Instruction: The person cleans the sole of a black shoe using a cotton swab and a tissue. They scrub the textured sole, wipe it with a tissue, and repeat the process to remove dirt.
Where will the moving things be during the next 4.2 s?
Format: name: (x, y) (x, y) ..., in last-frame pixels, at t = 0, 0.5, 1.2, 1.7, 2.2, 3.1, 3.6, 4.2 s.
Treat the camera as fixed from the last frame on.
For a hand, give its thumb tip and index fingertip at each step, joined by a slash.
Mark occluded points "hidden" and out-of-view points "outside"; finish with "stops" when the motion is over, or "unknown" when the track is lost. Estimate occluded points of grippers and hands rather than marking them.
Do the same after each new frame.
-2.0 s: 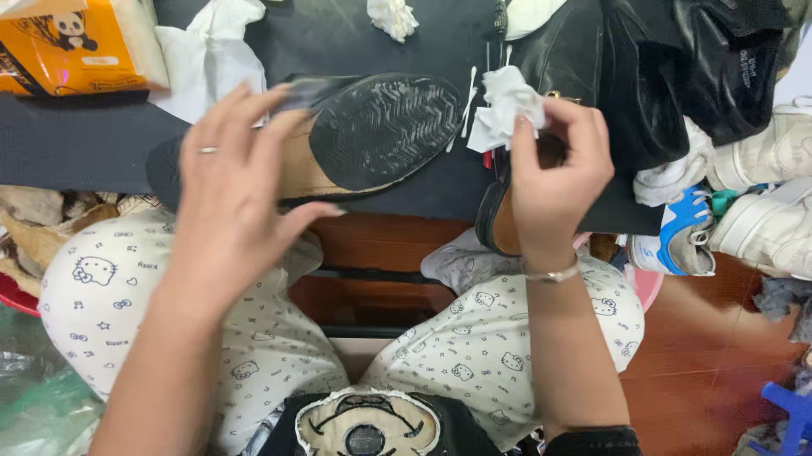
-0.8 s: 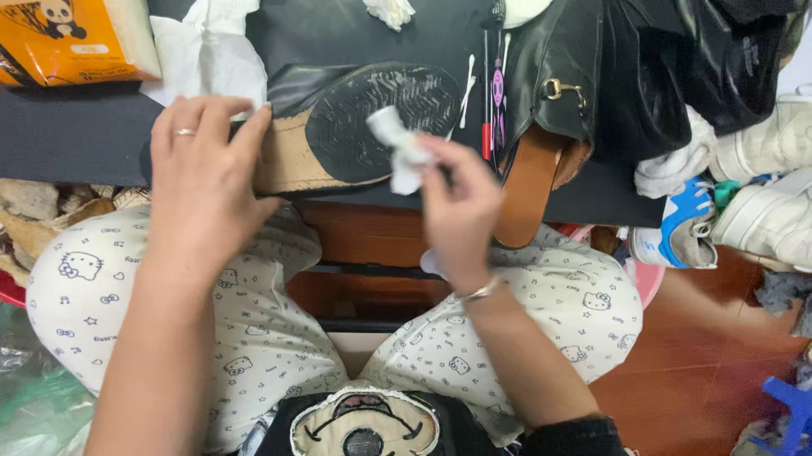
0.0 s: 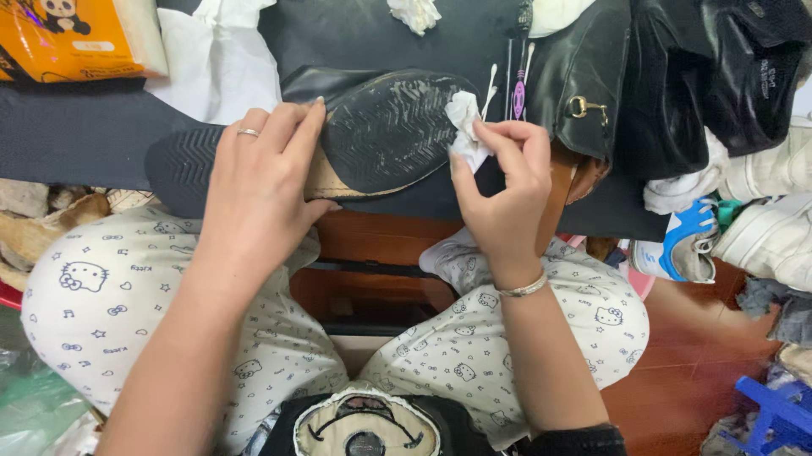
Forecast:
black shoe with textured sole: (315, 142) (312, 147) (318, 138) (325, 135) (323, 139) (328, 151) stops
crumpled white tissue: (466, 127) (459, 118) (432, 116) (423, 97) (387, 148) (512, 55) stops
white tissue: (216, 63) (216, 63) (216, 63) (216, 63) (216, 63) (238, 52) (375, 145) (461, 90)
left hand: (321, 212)/(320, 108) (319, 209)/(317, 105) (323, 207)/(320, 107) (326, 204)/(324, 101) (325, 204)/(322, 101) (264, 119)/(235, 45) (366, 155)/(356, 133) (324, 217)/(325, 112)
right hand: (459, 157)/(475, 126) (475, 135)/(472, 116) (465, 144)/(445, 133) (456, 143)/(435, 135) (443, 142)/(425, 137) (563, 113)/(606, 60) (478, 198)/(487, 141) (471, 116)/(471, 90)

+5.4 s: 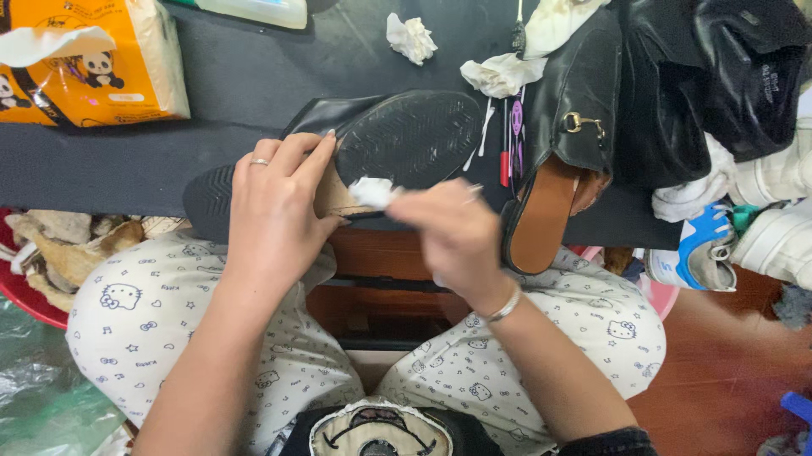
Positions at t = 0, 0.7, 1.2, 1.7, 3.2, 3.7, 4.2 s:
white tissue: (373, 193) (411, 153) (391, 165) (399, 185) (387, 172) (422, 180) (447, 154)
right hand: (428, 202)/(401, 195) (430, 169)/(414, 153) (413, 180)/(393, 165) (421, 204)/(399, 191) (410, 185)/(390, 173) (441, 193)/(426, 180) (449, 157)/(445, 148)

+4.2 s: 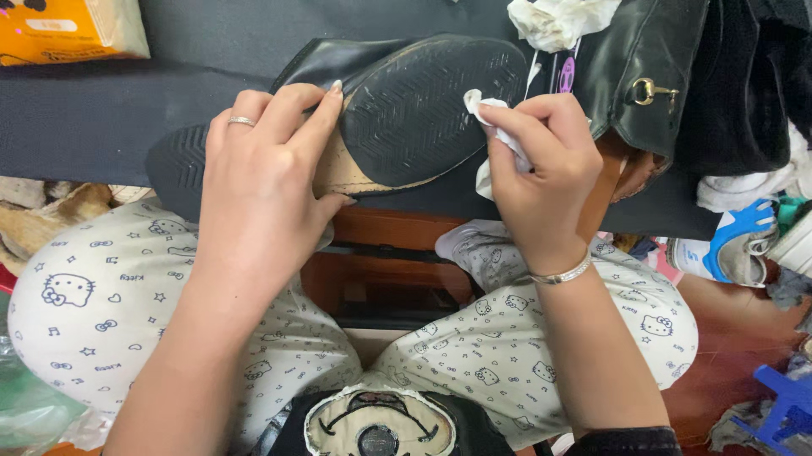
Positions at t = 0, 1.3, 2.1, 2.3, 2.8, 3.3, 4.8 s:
black shoe with textured sole: (339, 124) (355, 119) (352, 118) (353, 120) (356, 124) (354, 124) (350, 134)
white tissue: (492, 122) (556, 145) (488, 102) (496, 110) (524, 125) (479, 128) (508, 96)
left hand: (333, 201)/(335, 93) (327, 198)/(340, 90) (317, 197)/(340, 82) stops
right hand: (490, 124)/(487, 113) (549, 127)/(546, 113) (507, 109)/(507, 103) (502, 108)/(507, 99) (536, 122)/(540, 102) (490, 136)/(514, 121) (518, 113)/(535, 108)

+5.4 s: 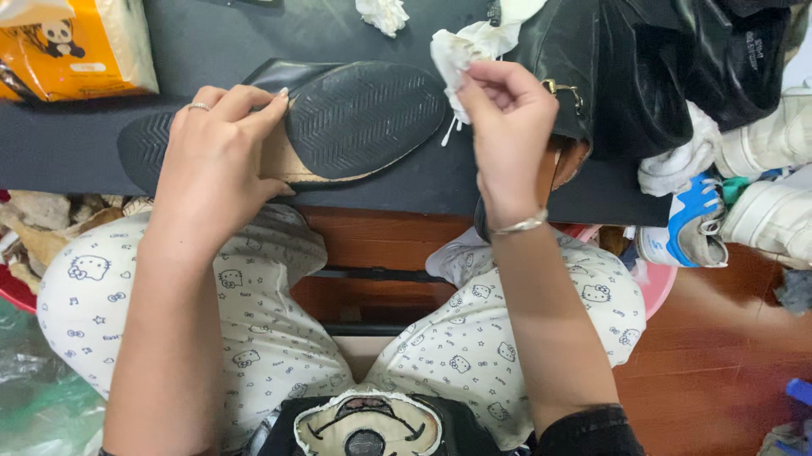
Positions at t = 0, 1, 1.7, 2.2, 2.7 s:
black shoe with textured sole: (287, 129) (285, 126) (289, 152) (289, 152) (276, 136)
white tissue: (454, 61) (425, 70) (466, 66) stops
white tissue: hidden outside (12, 25) (408, 260) (477, 157)
left hand: (275, 190)/(284, 102) (287, 194)/(286, 97) outside (391, 211)/(390, 180) (346, 210)/(291, 63)
right hand: (460, 83)/(465, 70) (438, 83)/(443, 80) (491, 116)/(505, 79) (383, 223)/(373, 189) (496, 132)/(504, 146)

